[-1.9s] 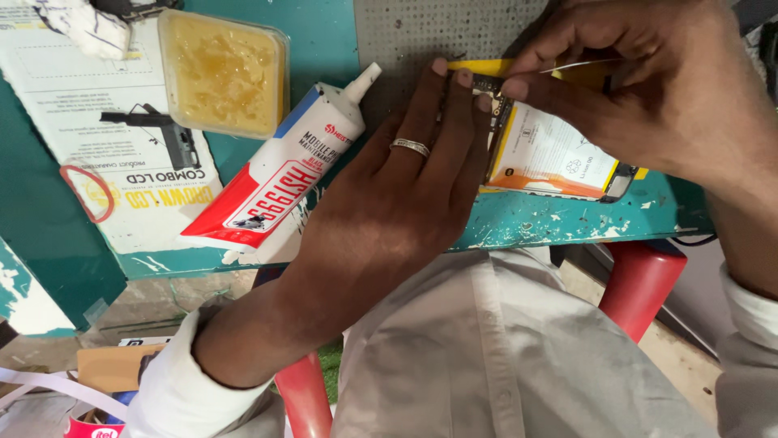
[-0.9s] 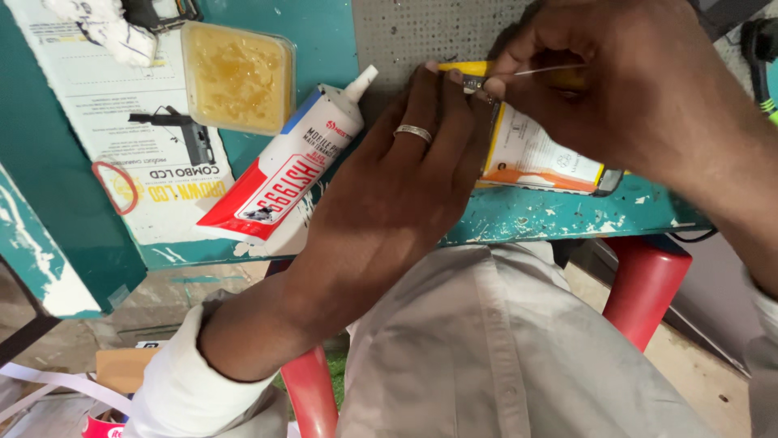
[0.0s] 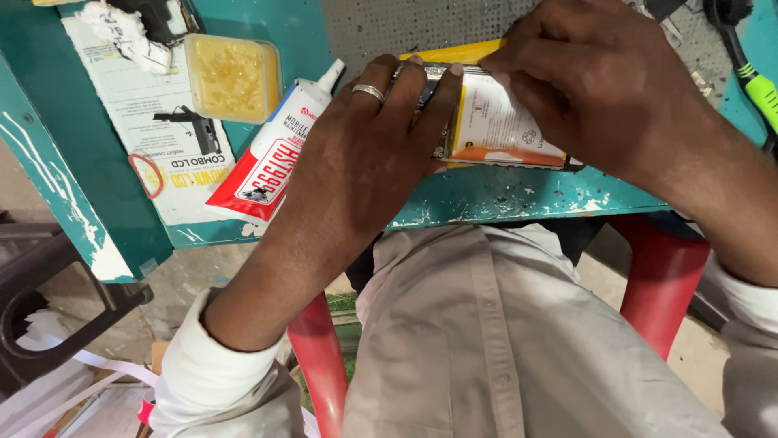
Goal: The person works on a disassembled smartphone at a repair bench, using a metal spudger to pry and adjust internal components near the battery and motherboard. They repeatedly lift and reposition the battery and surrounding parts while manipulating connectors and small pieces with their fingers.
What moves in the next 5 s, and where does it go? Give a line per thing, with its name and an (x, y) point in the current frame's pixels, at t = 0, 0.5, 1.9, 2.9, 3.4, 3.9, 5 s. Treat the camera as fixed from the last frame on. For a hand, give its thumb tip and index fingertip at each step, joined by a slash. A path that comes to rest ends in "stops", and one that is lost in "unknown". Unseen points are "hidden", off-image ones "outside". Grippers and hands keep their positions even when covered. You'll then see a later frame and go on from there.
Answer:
opened smartphone with exposed battery: (477, 116) (498, 117) (490, 122) (486, 112) (480, 113) stops
thin antenna cable: (480, 71) (508, 72) (595, 70) (563, 46) (558, 47) (562, 45) (551, 50)
left hand: (434, 165)/(446, 69) (503, 170)/(491, 50) (535, 163)/(579, 70) (544, 165)/(563, 57) (543, 170)/(561, 59) (543, 167)/(563, 61) (539, 167)/(559, 51)
right hand: (508, 82)/(503, 73) (550, 107)/(516, 76) (600, 131)/(590, 105) (579, 86)/(593, 86) (577, 78)/(594, 84) (574, 80)/(588, 80) (579, 80)/(588, 78)

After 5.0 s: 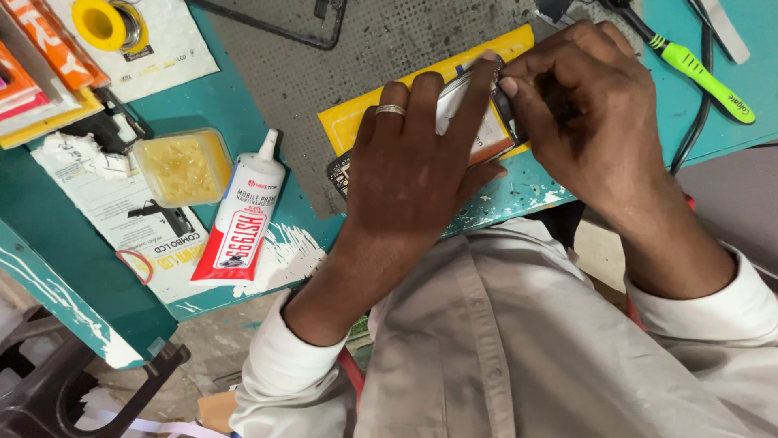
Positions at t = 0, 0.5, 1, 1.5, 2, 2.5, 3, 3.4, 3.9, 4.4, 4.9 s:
long metal tweezers: (722, 27) (722, 27) (722, 27) (722, 27) (722, 27) (722, 27) (722, 27) outside outside outside (673, 52)
thin antenna cable: (459, 78) (444, 76) (444, 76) hidden hidden hidden hidden hidden hidden hidden hidden
left hand: (498, 169)/(482, 64) (487, 169)/(449, 101) (484, 170)/(455, 119) (509, 147)/(474, 71) (497, 148)/(466, 79) (510, 142)/(485, 69) (487, 134)/(484, 68) (506, 151)/(484, 69) (499, 149)/(479, 69) (514, 162)/(490, 65) (542, 138)/(532, 124)
right hand: (513, 82)/(520, 79) (512, 128)/(510, 87) (501, 138)/(506, 83) (518, 118)/(516, 85) (497, 140)/(503, 82) (511, 140)/(519, 86) (493, 147)/(501, 85) (655, 49)/(656, 45) outside outside (633, 81)/(610, 61)

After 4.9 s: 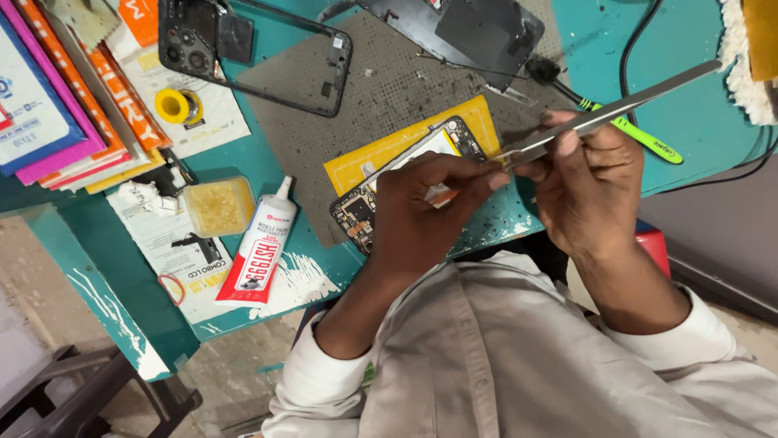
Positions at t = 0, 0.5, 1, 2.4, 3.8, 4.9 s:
opened smartphone with exposed battery: (407, 174) (428, 174) (412, 178) (411, 178) (403, 184) (413, 183)
long metal tweezers: (608, 112) (606, 154) (575, 191) (537, 199) (540, 195) (580, 81)
left hand: (498, 180)/(490, 169) (454, 190)/(435, 144) (460, 192)/(445, 139) (457, 189)/(446, 133) (440, 186)/(443, 139) (457, 187)/(447, 135)
right hand: (569, 135)/(550, 121) (537, 150)/(580, 132) (497, 160)/(532, 153) (483, 173)/(518, 166) (485, 171)/(514, 163) (466, 138)/(468, 133)

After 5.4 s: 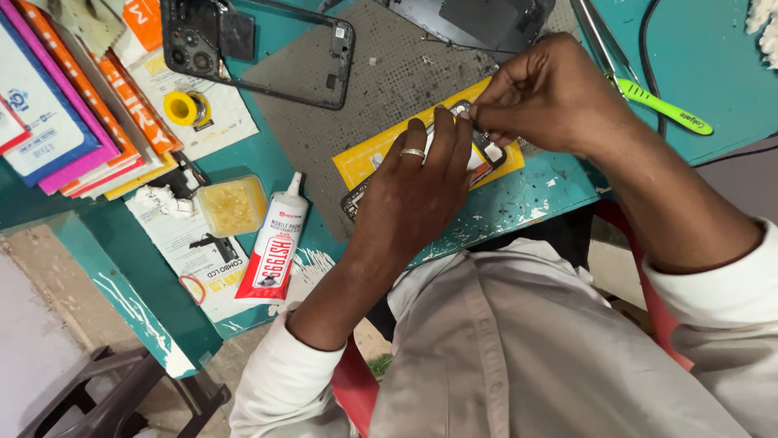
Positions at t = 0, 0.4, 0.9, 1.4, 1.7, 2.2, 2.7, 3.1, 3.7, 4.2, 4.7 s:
thin antenna cable: (462, 109) (461, 109) (450, 107) (514, 70) (496, 103) (469, 152) (445, 196) (434, 210) (413, 224) (466, 248) (456, 112)
left hand: (468, 167)/(458, 111) (467, 176)/(456, 114) (462, 176)/(438, 124) (433, 221)/(392, 192) (372, 259)/(337, 243) (348, 246)/(331, 233) (428, 221)/(425, 208) (426, 226)/(421, 217) (401, 233)/(391, 228) (455, 254)/(448, 247) (428, 225)/(355, 144)
right hand: (479, 114)/(480, 116) (479, 108)/(479, 108) (482, 107)/(486, 100) (492, 38)/(511, 44) (498, 41)/(508, 36) (499, 58)/(510, 59) (472, 218)/(466, 209) (469, 217)/(453, 196) (537, 134)/(481, 155) (487, 246)/(468, 245) (497, 123)/(492, 107)

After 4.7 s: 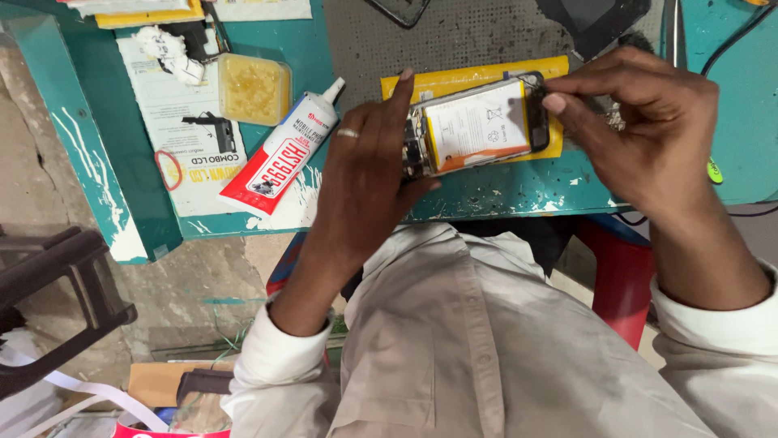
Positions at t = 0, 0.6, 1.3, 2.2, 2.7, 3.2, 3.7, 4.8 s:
thin antenna cable: (517, 79) (442, 90) (450, 111) (445, 95) (437, 93) (448, 94) (477, 98) (432, 94)
left hand: (438, 187)/(408, 73) (415, 171)/(407, 101) (423, 123)/(424, 112) (438, 145)/(414, 92) (424, 181)/(409, 101) (429, 183)/(407, 95) (422, 178)/(410, 98) (422, 178)/(408, 103)
right hand: (550, 104)/(553, 86) (485, 109)/(469, 87) (468, 116)/(478, 110) (464, 103)/(473, 96) (458, 94)/(466, 94) (457, 98)/(462, 97) (456, 98)/(464, 97) (440, 98)/(446, 87)

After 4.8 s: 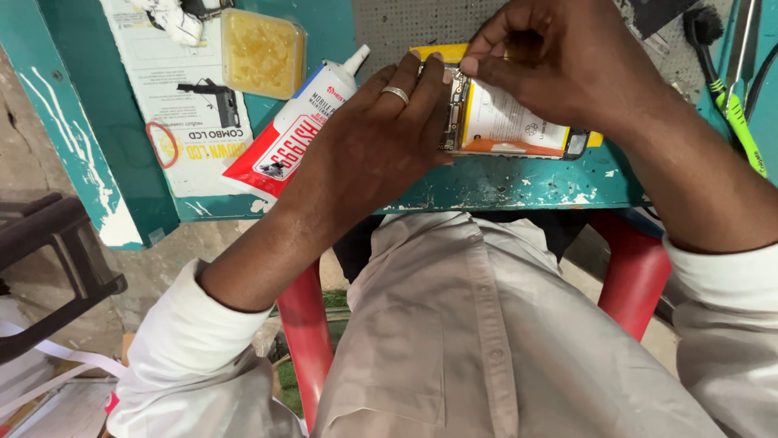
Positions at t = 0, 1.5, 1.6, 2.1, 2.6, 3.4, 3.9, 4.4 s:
opened smartphone with exposed battery: (484, 112) (485, 114) (486, 111) (485, 113) (493, 114) (486, 113) (499, 115) (498, 111)
thin antenna cable: (459, 66) (463, 69) (482, 55) (489, 71) (495, 72) (484, 70) (510, 69) (563, 70)
left hand: (443, 160)/(435, 76) (437, 160)/(435, 69) (438, 161)/(434, 68) (458, 163)/(465, 66) (487, 164)/(479, 58) (485, 161)/(467, 68) (496, 167)/(496, 66) (483, 137)/(511, 71)
right hand: (468, 71)/(476, 58) (467, 67)/(471, 50) (491, 59)/(484, 43) (525, 91)/(509, 72) (531, 91)/(509, 71) (531, 82)/(514, 72) (525, 103)/(514, 75) (610, 68)/(614, 54)

